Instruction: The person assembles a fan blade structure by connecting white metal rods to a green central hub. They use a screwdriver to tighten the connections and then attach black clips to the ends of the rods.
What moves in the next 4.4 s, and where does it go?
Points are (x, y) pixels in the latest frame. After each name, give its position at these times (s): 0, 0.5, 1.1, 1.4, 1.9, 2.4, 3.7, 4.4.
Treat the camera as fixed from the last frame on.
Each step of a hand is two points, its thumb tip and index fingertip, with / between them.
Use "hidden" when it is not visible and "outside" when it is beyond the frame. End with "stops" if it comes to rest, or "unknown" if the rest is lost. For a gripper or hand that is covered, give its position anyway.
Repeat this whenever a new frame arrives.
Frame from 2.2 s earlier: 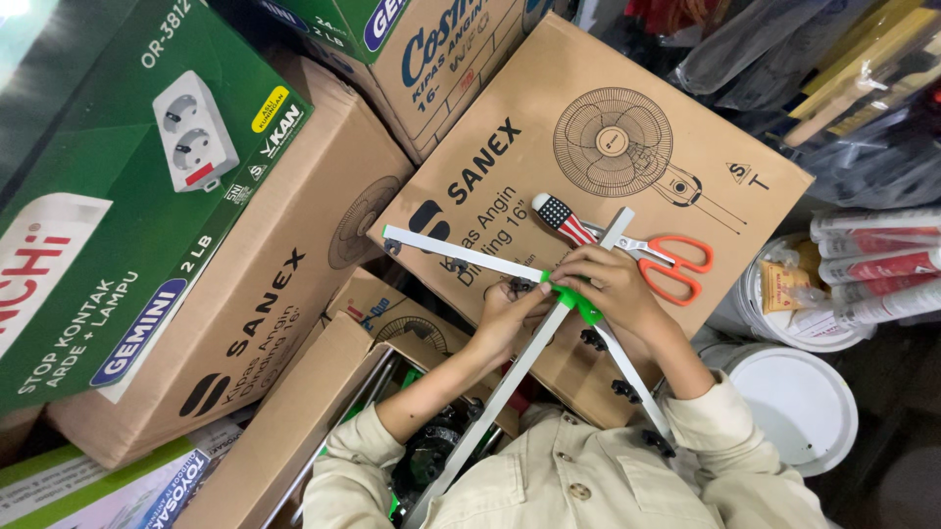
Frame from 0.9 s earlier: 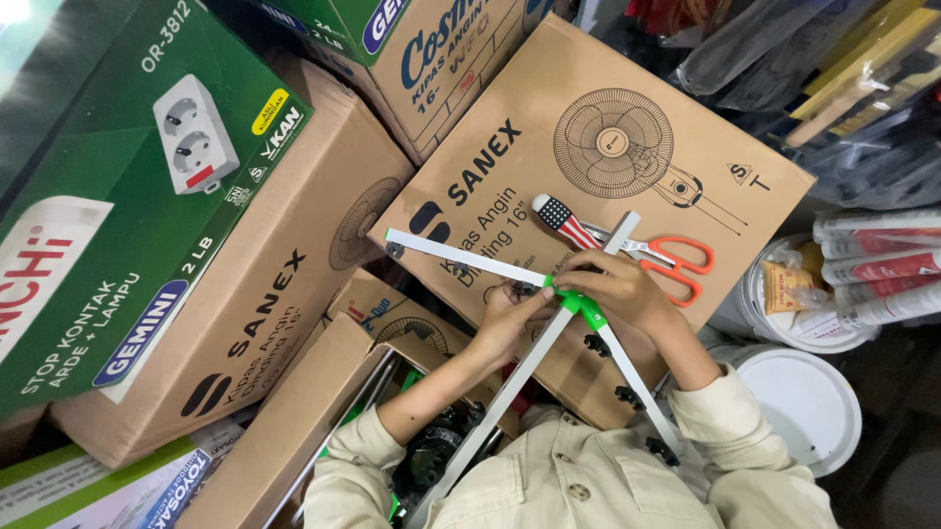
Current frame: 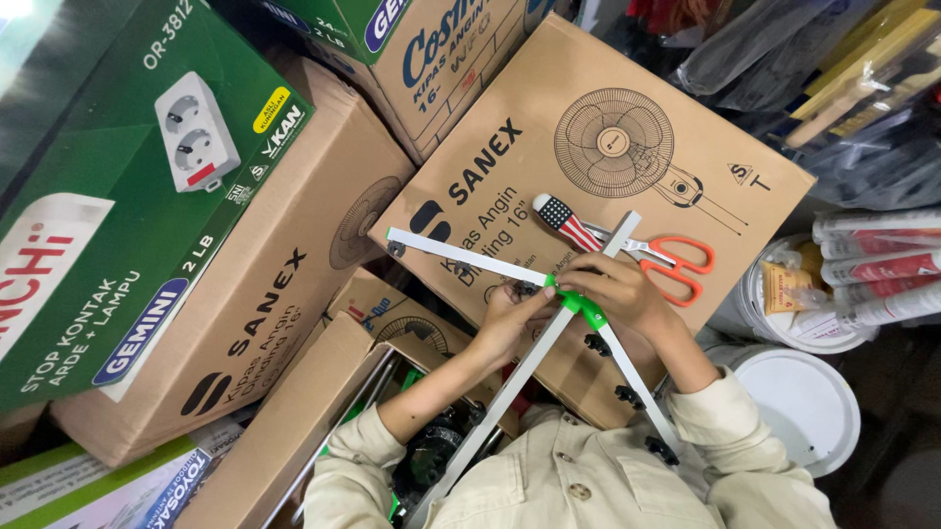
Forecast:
right hand: (570, 292)/(564, 277) (574, 292)/(561, 278) (567, 303)/(568, 274) (574, 303)/(570, 273) (572, 305)/(575, 284) (569, 310)/(576, 284) (570, 306)/(578, 289) (565, 290)/(565, 280)

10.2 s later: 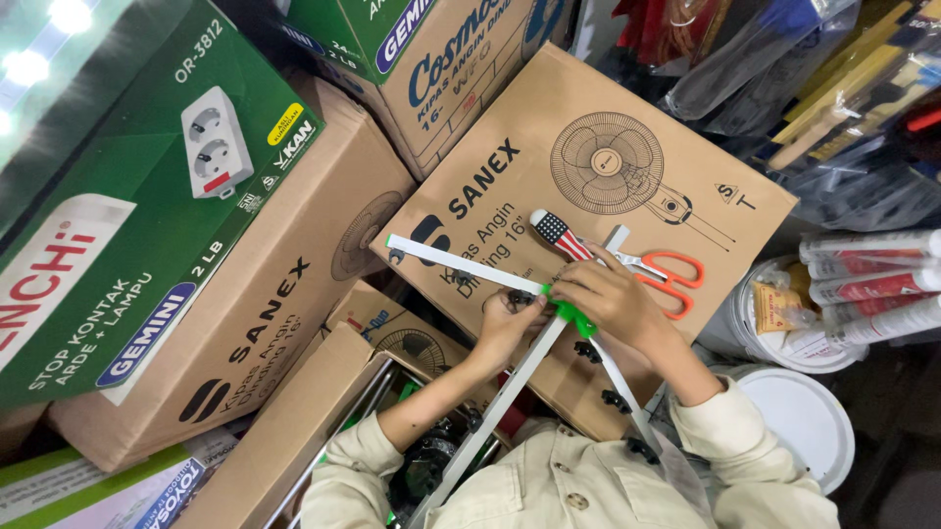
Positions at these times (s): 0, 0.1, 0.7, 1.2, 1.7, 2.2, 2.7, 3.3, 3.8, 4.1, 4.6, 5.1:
right hand: (564, 301)/(556, 290) (563, 301)/(559, 288) (562, 300)/(560, 288) (558, 294)/(558, 284) (562, 299)/(560, 289) (564, 305)/(566, 288) (569, 308)/(572, 288) (574, 309)/(577, 299) (588, 308)/(582, 300) (588, 311)/(588, 300) (596, 340)/(600, 321) (600, 334)/(598, 321)

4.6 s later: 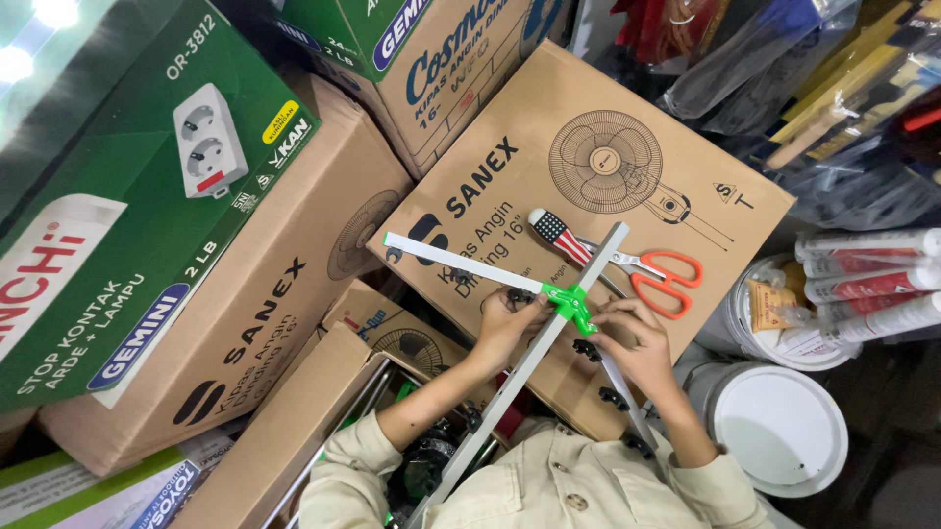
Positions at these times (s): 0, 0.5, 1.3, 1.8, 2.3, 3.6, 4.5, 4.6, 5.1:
right hand: (592, 339)/(596, 320) (596, 333)/(594, 320) (594, 333)/(594, 320) (590, 328)/(594, 317) (588, 327)/(592, 319) (582, 307)/(585, 297) (565, 304)/(575, 292) (589, 313)/(595, 288) (603, 362)/(607, 335)

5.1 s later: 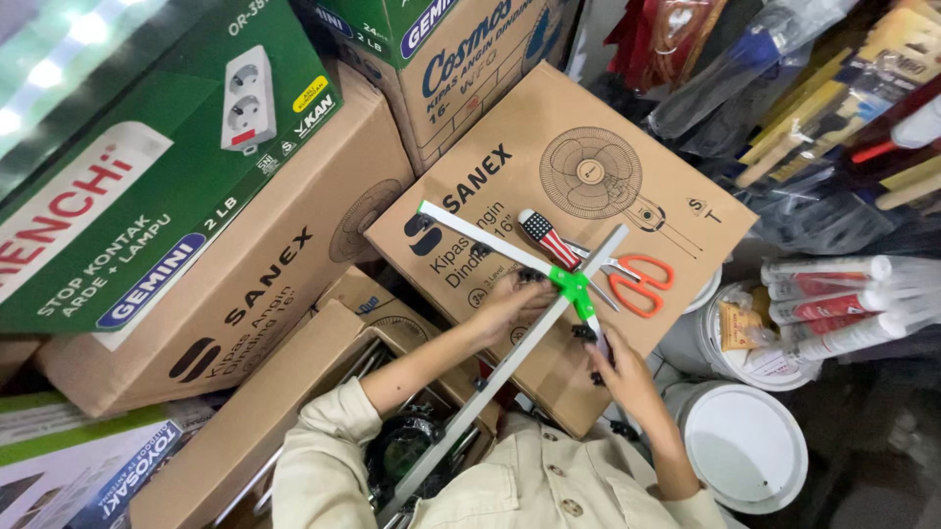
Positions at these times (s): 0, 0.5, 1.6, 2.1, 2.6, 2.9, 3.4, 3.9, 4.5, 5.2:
white metal rod frame with green hub and black clips: (529, 341) (553, 324) (542, 284) (548, 304) (553, 299) (537, 324) (544, 328) (524, 354) (493, 401) (510, 467)
left hand: (544, 284)/(547, 278) (515, 343)/(526, 340) (509, 312)/(519, 293) (500, 354)/(497, 317) (418, 456)/(433, 418) (428, 457)/(446, 423) (441, 475)/(454, 435) outside outside outside
right hand: (589, 350)/(594, 326) (638, 314)/(628, 307) (650, 276)/(667, 256) (557, 276)/(560, 264) (596, 241)/(596, 231) (546, 318)/(577, 286) (497, 381)/(511, 346) (497, 381)/(505, 351) (520, 363)/(517, 353) (508, 414)/(527, 376)

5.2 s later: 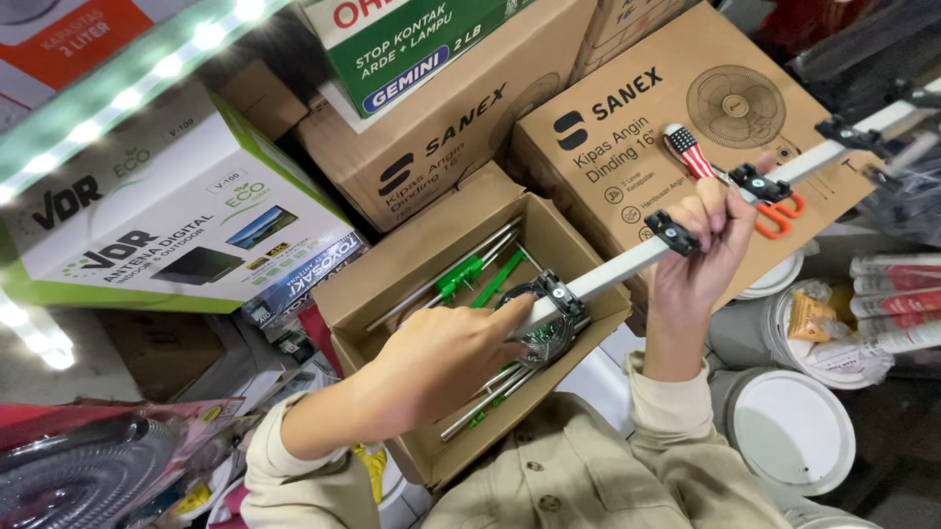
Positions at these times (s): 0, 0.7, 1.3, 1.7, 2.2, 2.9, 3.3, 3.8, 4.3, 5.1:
white metal rod frame with green hub and black clips: (801, 165) (694, 158) (671, 187) (680, 187) (659, 179) (632, 160) (648, 167) (663, 192) stops
short thin silver metal tube: hidden hidden hidden hidden hidden hidden (471, 417) (520, 400) (571, 258) (480, 325)
left hand: (524, 355)/(521, 308) (507, 332)/(538, 346) (520, 329)/(532, 350) (489, 394)/(486, 319) (478, 365)/(460, 352) (470, 358)/(449, 344) (476, 362)/(455, 347) (485, 369)/(471, 341) (489, 379)/(481, 323) (458, 328)/(478, 308)
right hand: (739, 193)/(770, 157) (645, 206)/(664, 167) (645, 232)/(624, 218) (640, 240)/(636, 228) (619, 245)/(597, 243) (499, 368)/(488, 359) (480, 369)/(469, 363) (554, 362)/(547, 355) (567, 303)/(563, 313) (500, 364)/(488, 354)

